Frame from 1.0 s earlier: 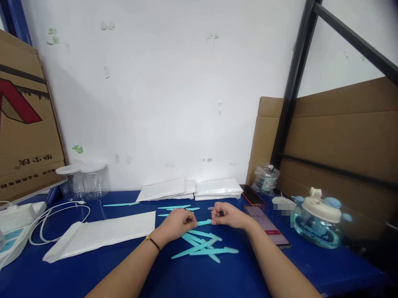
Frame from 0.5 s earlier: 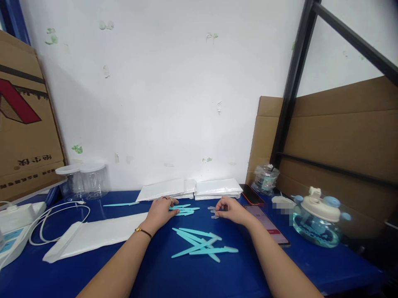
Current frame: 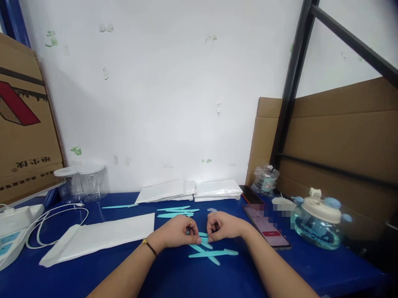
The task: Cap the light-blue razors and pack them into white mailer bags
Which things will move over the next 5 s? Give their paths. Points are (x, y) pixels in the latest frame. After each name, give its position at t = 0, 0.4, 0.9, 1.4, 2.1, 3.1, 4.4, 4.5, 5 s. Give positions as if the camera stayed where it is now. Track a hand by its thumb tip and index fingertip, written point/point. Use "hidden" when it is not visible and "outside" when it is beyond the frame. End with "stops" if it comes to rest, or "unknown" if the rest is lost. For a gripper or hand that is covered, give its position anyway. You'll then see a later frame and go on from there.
light-blue razor: (200, 235) (183, 211) hidden hidden hidden hidden hidden hidden hidden
light-blue razor: (200, 235) (200, 235) (195, 234) (180, 212) hidden hidden hidden hidden hidden
light-blue razor: hidden (191, 241) (191, 241) (191, 241) (184, 214) hidden hidden hidden hidden
light-blue razor: (201, 250) (201, 250) (201, 250) (201, 250) (201, 250) (195, 217) hidden hidden hidden
light-blue razor: (214, 253) (214, 253) (214, 253) (214, 253) (214, 253) (214, 253) (187, 207) (187, 207) (193, 214)
left hand: (200, 240)/(197, 239) (182, 215)/(181, 218) (192, 223)/(193, 222) (179, 211)/(179, 213) (181, 218)/(180, 220) (187, 220)/(184, 222) (186, 205)/(186, 213) (187, 208)/(186, 215) (191, 213)/(189, 222)
right hand: (210, 244)/(210, 239) (214, 216)/(216, 218) (210, 237)/(212, 232) (215, 215)/(218, 215) (213, 220)/(217, 221) (215, 214)/(218, 219) (217, 202)/(215, 202) (215, 203)/(214, 204) (210, 207)/(210, 210)

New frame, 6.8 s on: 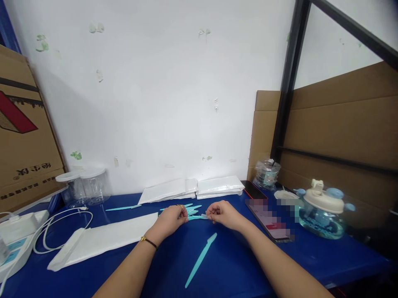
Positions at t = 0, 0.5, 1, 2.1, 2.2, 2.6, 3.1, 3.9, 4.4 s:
light-blue razor: (193, 218) (191, 232) (191, 232) (191, 232) (191, 232) (191, 232) (191, 232) hidden hidden
light-blue razor: hidden (194, 216) (193, 219) (194, 228) (194, 228) (194, 228) (194, 228) (194, 228) hidden
left hand: (186, 219)/(186, 219) (191, 222)/(190, 218) (185, 219)/(185, 221) (180, 216)/(180, 213) (179, 217)/(179, 215) (181, 211)/(182, 212) (188, 211)/(188, 214) (199, 225)/(198, 223) (207, 249)/(208, 236)
right hand: (208, 217)/(207, 218) (217, 213)/(215, 213) (221, 219)/(222, 219) (230, 210)/(229, 211) (231, 216)/(231, 215) (221, 213)/(224, 212) (215, 200)/(216, 205) (213, 207)/(215, 210) (222, 215)/(221, 215)

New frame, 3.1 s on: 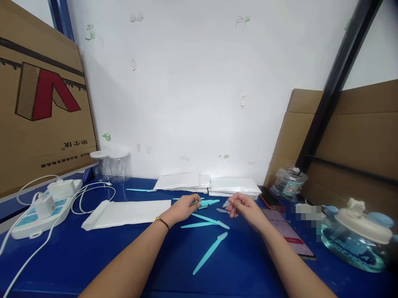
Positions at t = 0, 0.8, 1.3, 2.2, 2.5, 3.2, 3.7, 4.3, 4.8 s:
light-blue razor: hidden hidden hidden (202, 205) (202, 206) (206, 221) stops
clear razor cap: hidden hidden hidden (220, 208) (220, 207) (220, 223) (220, 223) (220, 223) hidden
clear razor cap: hidden hidden hidden hidden hidden hidden (218, 206) (218, 208) (218, 230)
left hand: (201, 203)/(200, 207) (211, 219)/(209, 217) (217, 243)/(219, 231) (197, 205)/(199, 208) (197, 205)/(199, 208) (195, 210)/(195, 209) (198, 203)/(196, 208) (201, 203)/(199, 209) (202, 210)/(201, 214)
right hand: (230, 198)/(230, 204) (227, 205)/(228, 208) (234, 215)/(233, 214) (223, 208)/(224, 210) (224, 208)/(224, 210) (225, 212)/(222, 212) (221, 207)/(222, 208) (218, 209)/(219, 209) (234, 203)/(234, 204)

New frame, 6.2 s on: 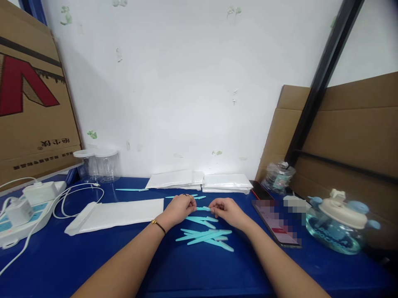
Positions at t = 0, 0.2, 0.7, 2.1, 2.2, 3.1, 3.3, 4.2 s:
light-blue razor: hidden hidden (192, 201) (197, 197) (200, 199) (200, 203) stops
left hand: (196, 208)/(195, 209) (191, 202)/(190, 200) (182, 199)/(182, 203) (186, 195)/(186, 200) (187, 196)/(187, 201) (188, 200)/(190, 206) (185, 198)/(186, 197) (186, 192)/(186, 195)
right hand: (212, 209)/(210, 210) (223, 200)/(220, 200) (223, 205)/(223, 208) (222, 197)/(222, 201) (220, 198)/(220, 202) (218, 203)/(217, 205) (223, 200)/(219, 199) (216, 199)/(214, 201)

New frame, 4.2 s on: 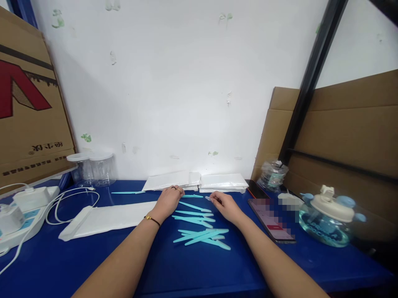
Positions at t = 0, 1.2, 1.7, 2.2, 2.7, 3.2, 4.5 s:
white mailer bag: (111, 219) (111, 219) (111, 219) (111, 219) (111, 219) (111, 219) (194, 204)
bunch of light-blue razors: hidden (204, 233) (205, 248) (202, 222) (192, 257) (241, 265) (268, 212)
left hand: (182, 193)/(183, 197) (202, 252)/(205, 220) (203, 259)/(204, 244) (209, 228)/(208, 229) (218, 262)/(208, 263) (172, 243)/(170, 238) (186, 195)/(189, 188)
right hand: (212, 199)/(211, 201) (208, 251)/(202, 215) (218, 258)/(206, 244) (206, 237)/(194, 209) (199, 261)/(183, 208) (230, 233)/(235, 252) (224, 200)/(204, 215)

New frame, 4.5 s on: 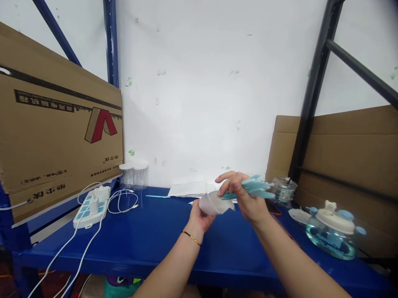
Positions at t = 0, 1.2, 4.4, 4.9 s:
white mailer bag: (213, 204) (217, 198) (206, 192) (201, 200)
left hand: (207, 196)/(209, 192) (204, 211)/(207, 222) unknown
right hand: (233, 183)/(225, 193) (216, 176)/(216, 179) (221, 190)/(220, 189) (220, 207)/(211, 203)

